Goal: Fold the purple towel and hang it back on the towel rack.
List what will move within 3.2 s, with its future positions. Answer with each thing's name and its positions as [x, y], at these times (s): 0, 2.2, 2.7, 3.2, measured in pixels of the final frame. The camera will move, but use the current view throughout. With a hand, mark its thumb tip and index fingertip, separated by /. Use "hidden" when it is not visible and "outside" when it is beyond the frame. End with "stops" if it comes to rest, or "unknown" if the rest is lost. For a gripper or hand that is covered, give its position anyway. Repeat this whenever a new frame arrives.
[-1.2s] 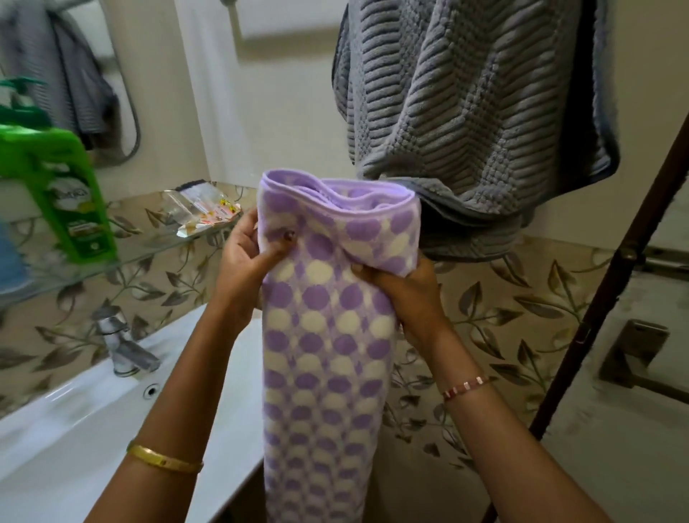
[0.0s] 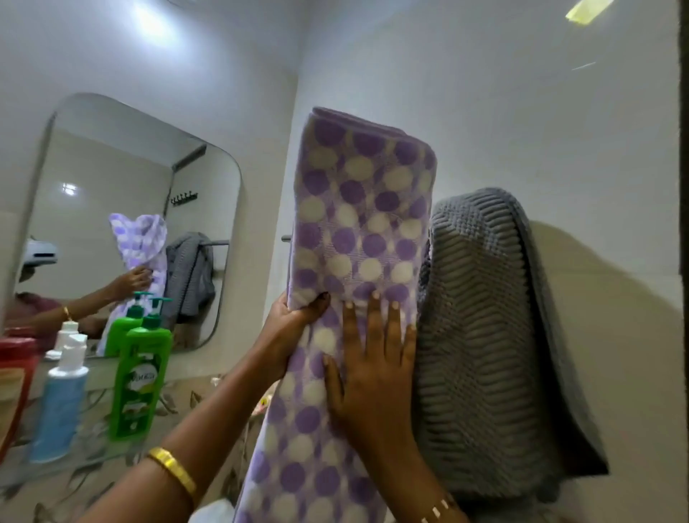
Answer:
purple polka-dot towel: [342, 307] [307, 278] [306, 285] [312, 293]
left hand: [328, 296]/[325, 288] [331, 208]/[332, 204] [333, 206]/[327, 213] [336, 214]/[338, 224]
right hand: [329, 350]/[356, 301] [337, 195]/[339, 176] unknown

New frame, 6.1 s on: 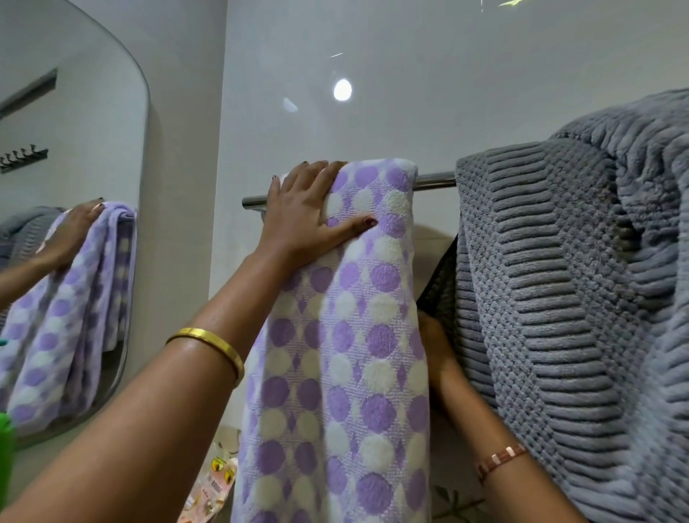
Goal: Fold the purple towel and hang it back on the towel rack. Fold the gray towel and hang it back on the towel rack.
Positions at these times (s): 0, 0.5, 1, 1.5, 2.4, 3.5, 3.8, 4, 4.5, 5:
purple polka-dot towel: [339, 345] [339, 342] [303, 346] stops
gray ribbed towel: [571, 324] [571, 324] [571, 324] [672, 359] [645, 350] outside outside outside outside outside
left hand: [375, 212]/[344, 163] [355, 247]/[322, 188] [505, 162]/[516, 125] [614, 191]/[622, 159] [555, 182]/[515, 193] unknown
right hand: [394, 316]/[387, 329] [385, 282]/[383, 275] [551, 124]/[558, 79] [633, 191]/outside outside outside outside outside outside outside

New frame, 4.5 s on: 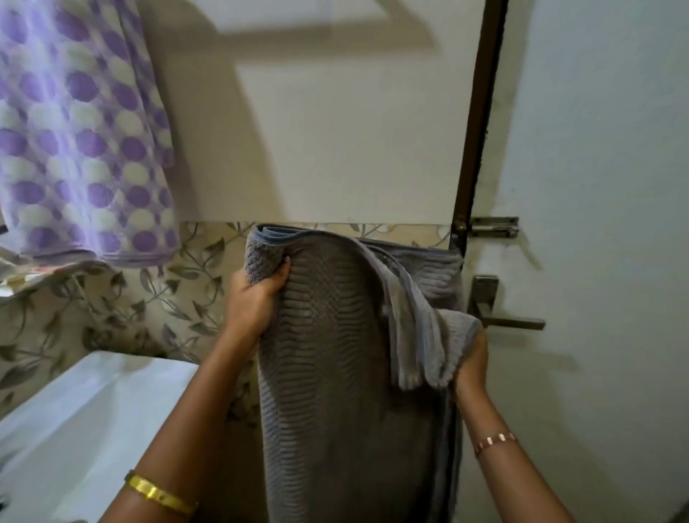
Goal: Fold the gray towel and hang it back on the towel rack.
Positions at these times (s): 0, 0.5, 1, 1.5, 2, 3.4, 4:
gray ribbed towel: [355, 372] [293, 416] [299, 449] [327, 462] [312, 452] [358, 382] [347, 370]
left hand: [286, 258]/[292, 254] [287, 305]/[288, 306] [300, 324]/[298, 319] [322, 354]/[327, 350] [274, 318]/[278, 320] [240, 271]/[263, 270] [325, 238]/[320, 261]
right hand: [454, 321]/[446, 314] [417, 399]/[411, 385] [304, 383]/[323, 326] [342, 399]/[326, 347] [374, 409]/[367, 402] [413, 232]/[403, 225] [342, 221]/[361, 215]

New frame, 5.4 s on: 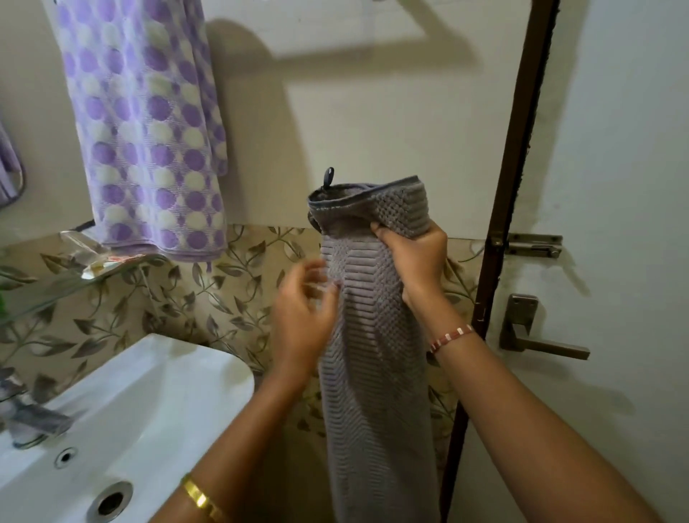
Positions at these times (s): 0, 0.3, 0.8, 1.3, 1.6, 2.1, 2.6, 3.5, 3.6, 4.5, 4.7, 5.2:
gray ribbed towel: [375, 350] [379, 312] [338, 247] [322, 130] [281, 51] [290, 55] [295, 56] [301, 70] [304, 72] [307, 102] [308, 110] [286, 124]
left hand: [341, 281]/[327, 255] [423, 302]/[385, 255] [317, 116]/[322, 121] outside outside outside outside outside outside outside outside outside
right hand: [370, 222]/[391, 219] [332, 186]/[351, 179] [371, 138]/[375, 107] [283, 153]/[321, 60] [233, 52]/outside outside outside outside outside outside outside outside

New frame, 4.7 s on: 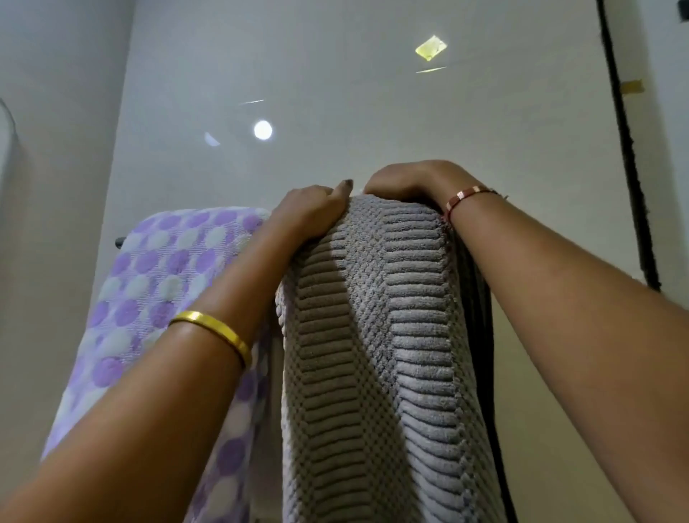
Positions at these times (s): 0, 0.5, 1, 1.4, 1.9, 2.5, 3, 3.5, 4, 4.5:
gray ribbed towel: [382, 361] [356, 380] [363, 400] [389, 405] [378, 400] [362, 407] [377, 412] [385, 411] [374, 409] [418, 400]
left hand: [347, 183]/[336, 205] [345, 187]/[326, 202] [390, 203]/[388, 181] [416, 213]/[392, 180] [424, 230]/[391, 186] [423, 207]/[398, 189] [422, 227]/[393, 186] [425, 267]/[387, 190] [314, 230]/[290, 224] [322, 228]/[317, 251]
right hand: [367, 190]/[370, 212] [390, 169]/[397, 199] [419, 223]/[446, 219] [444, 202]/[453, 208] [438, 270]/[426, 249] [413, 339]/[397, 303] [418, 381]/[407, 341] [487, 249]/[478, 265] [421, 189]/[426, 196] [423, 164]/[442, 178]

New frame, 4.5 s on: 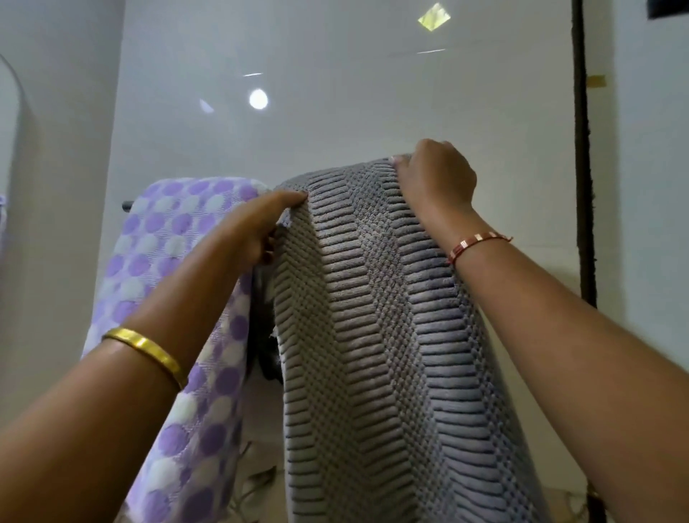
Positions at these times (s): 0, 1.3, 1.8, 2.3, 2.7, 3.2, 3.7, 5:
gray ribbed towel: [382, 345] [350, 348] [347, 361] [359, 363] [352, 348] [355, 359] [346, 354] [354, 361]
left hand: [308, 200]/[304, 221] [279, 242]/[312, 249] [297, 285]/[315, 281] [305, 286]/[333, 312] [309, 284]/[329, 306] [294, 279]/[299, 275] [318, 190]/[295, 200] [346, 217]/[336, 175]
right hand: [396, 147]/[415, 160] [391, 247]/[385, 256] [375, 300]/[355, 301] [386, 268]/[382, 266] [385, 303]/[380, 308] [395, 297]/[404, 285] [398, 160]/[415, 183] [370, 220]/[389, 175]

